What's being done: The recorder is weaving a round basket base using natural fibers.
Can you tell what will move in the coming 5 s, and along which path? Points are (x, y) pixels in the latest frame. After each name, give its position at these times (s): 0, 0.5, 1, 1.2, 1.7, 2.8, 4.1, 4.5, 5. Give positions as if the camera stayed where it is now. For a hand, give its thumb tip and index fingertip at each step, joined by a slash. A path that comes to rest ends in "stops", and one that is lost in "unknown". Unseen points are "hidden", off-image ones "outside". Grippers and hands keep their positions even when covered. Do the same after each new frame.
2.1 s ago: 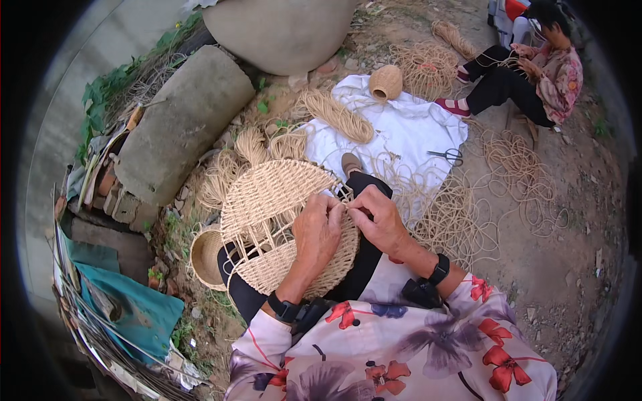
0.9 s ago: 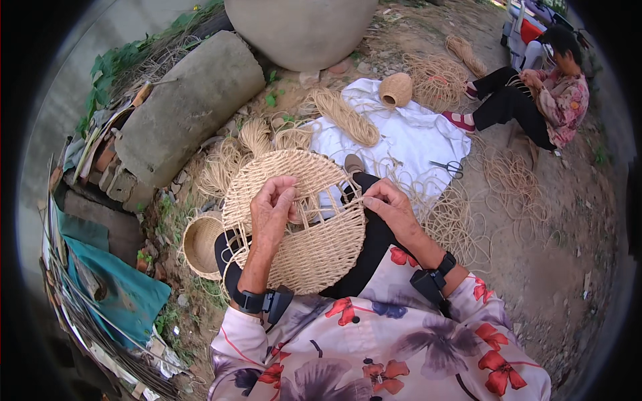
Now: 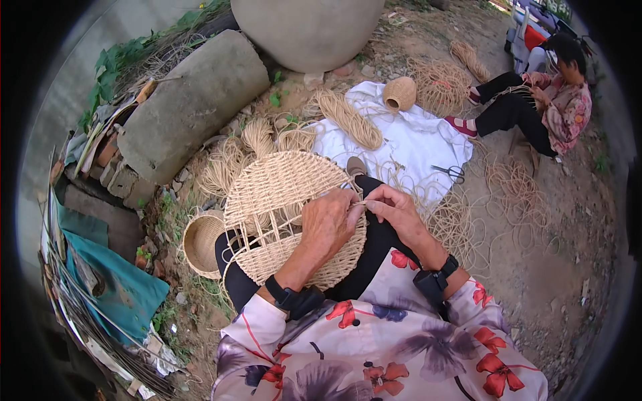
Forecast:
long fiber weaving cord: (361, 204) (352, 207) (341, 210) (341, 210) (338, 214) (337, 217) (256, 247) (237, 255) (305, 230)
left hand: (355, 209)/(354, 203) (345, 214)/(338, 212) (324, 213)/(325, 202) (323, 213)/(326, 204) (316, 226)/(313, 223) (318, 224)/(314, 223) (208, 263)/(207, 265) (295, 235)/(292, 232) (287, 237)/(284, 237)
right hand: (368, 206)/(368, 206) (367, 206)/(361, 199) (356, 213)/(358, 209) (355, 207)/(359, 205) (357, 194)/(365, 198) (362, 196)/(356, 189) (334, 228)/(323, 220) (331, 232)/(325, 224) (359, 215)/(344, 213)

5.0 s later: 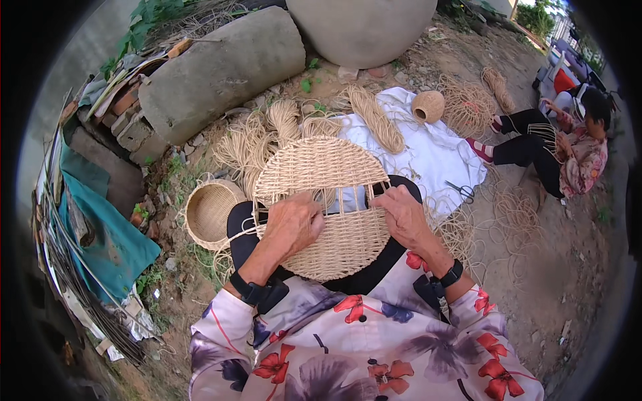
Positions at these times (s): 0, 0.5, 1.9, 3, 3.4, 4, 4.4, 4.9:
long fiber weaving cord: (336, 214) (279, 221) (258, 236) (270, 233) (267, 235) (277, 220) stops
left hand: (318, 217)/(314, 217) (253, 235)/(246, 227) (246, 236)/(248, 237) (278, 224)/(265, 224) (257, 224)/(256, 224) (268, 223)/(261, 216) (272, 223)/(267, 213) (271, 224)/(268, 221)
right hand: (390, 209)/(377, 204) (327, 216)/(318, 212) (272, 221)/(286, 218) (287, 209)/(286, 205) (285, 214)/(281, 209) (288, 213)/(287, 205) stops

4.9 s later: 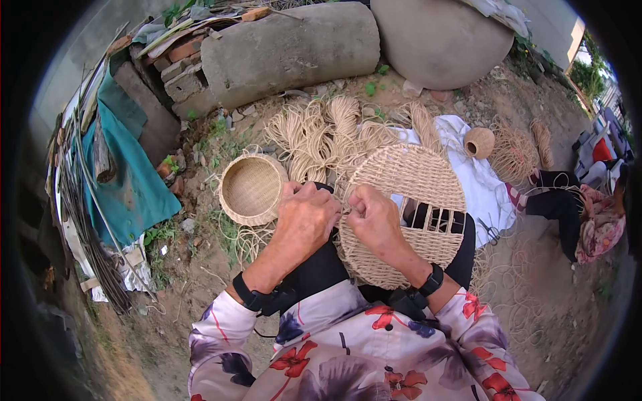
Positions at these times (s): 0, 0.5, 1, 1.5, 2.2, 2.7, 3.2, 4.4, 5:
long fiber weaving cord: (343, 212) (344, 209) (345, 212) (345, 211) (347, 212) (342, 215) (384, 205) (348, 213) (367, 213)
left hand: (336, 215)/(335, 212) (334, 216)/(333, 212) (328, 225)/(327, 211) (297, 173)/(291, 155) (328, 218)/(327, 213) (316, 203)/(317, 198) (364, 208)/(363, 203) (321, 207)/(322, 201) (289, 188)/(280, 171)
right hand: (355, 213)/(355, 202) (356, 213)/(356, 207) (366, 210)/(368, 201) (398, 196)/(397, 187) (379, 187)/(373, 198) (383, 215)/(387, 220) (400, 209)/(404, 208) (375, 214)/(379, 206) (432, 220)/(434, 223)

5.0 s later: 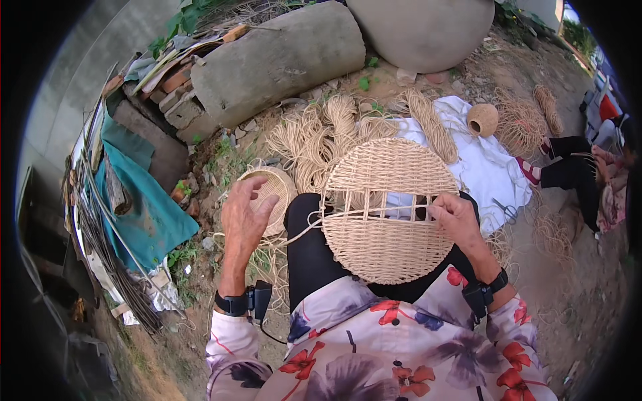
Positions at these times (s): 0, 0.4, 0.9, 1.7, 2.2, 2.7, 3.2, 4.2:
long fiber weaving cord: (361, 211) (426, 211) (375, 211) (415, 208) (368, 210) (381, 207) (399, 206) (371, 200)
left hand: (278, 199)/(269, 184) (409, 226)/(412, 210) (364, 220)/(365, 215) (397, 232)/(399, 212) (390, 243)/(392, 235) (333, 216)/(331, 212) (367, 201)/(367, 191) (337, 210)/(338, 200)
right hand: (429, 209)/(432, 211) (444, 218)/(446, 218) (393, 210)/(395, 205) (440, 211)/(437, 200) (451, 207)/(451, 214) (460, 205)/(462, 210) (447, 213)/(450, 215) (412, 192)/(412, 197)

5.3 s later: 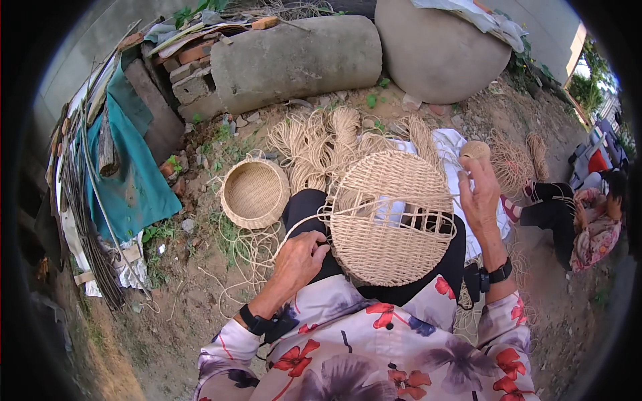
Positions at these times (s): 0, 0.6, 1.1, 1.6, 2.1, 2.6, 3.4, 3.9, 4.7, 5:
round woven basket base: (391, 218) (393, 217) (392, 216) (397, 218) (390, 217) (407, 221) (387, 219) (384, 218) (377, 214) (382, 217)
long fiber weaving cord: (366, 217) (360, 215) (454, 215) (422, 231) (395, 237) (429, 216) (401, 220) (403, 223) (393, 212) (402, 218)
left hand: (324, 247)/(322, 242) (336, 252)/(332, 249) (337, 251)/(332, 250) (351, 220)/(355, 213) (350, 217)/(351, 212) (409, 203)/(410, 195) (389, 224)/(392, 225) (391, 230)/(395, 232) (392, 226)/(393, 225) (392, 225)/(396, 224)
right hand: (464, 173)/(463, 166) (385, 215)/(392, 209) (547, 218)/(549, 227) (471, 226)/(472, 220) (437, 230)/(444, 233) (450, 227)/(452, 228) (406, 224)/(410, 216) (408, 227)/(406, 203) (392, 221)/(397, 190) (394, 220)/(397, 193)

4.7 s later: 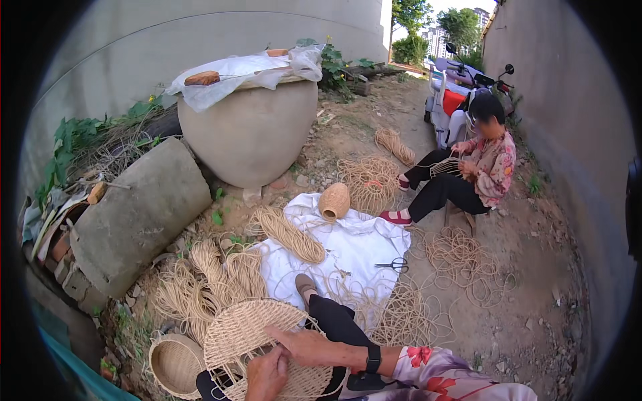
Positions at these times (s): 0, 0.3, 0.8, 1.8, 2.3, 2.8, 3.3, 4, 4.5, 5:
round woven basket base: (267, 356) (274, 354) (276, 353) (283, 348) (279, 351) (274, 352) (280, 353) (272, 354) (280, 350) (279, 351)
long fiber weaving cord: (278, 345) (290, 342) (294, 342) (315, 320) (318, 329) (317, 328) (293, 345) (248, 360) (269, 350) (278, 346)
left hand: (285, 358)/(286, 356) (285, 355)/(288, 351) (292, 356)/(287, 348) (306, 328)/(307, 324) (310, 340)/(308, 339) (318, 336)/(315, 335) (245, 369)/(250, 362) (104, 375)/(107, 375) (184, 355)/(182, 355) (214, 352)/(208, 345)
right hand: (284, 349)/(267, 325) (285, 349)/(271, 324) (302, 341)/(294, 330) (318, 320)/(316, 320) (327, 330)/(327, 328) (327, 337)/(326, 335) (351, 313)/(348, 310) (360, 312)/(361, 304) (382, 301)/(383, 297) (393, 298)/(395, 294)

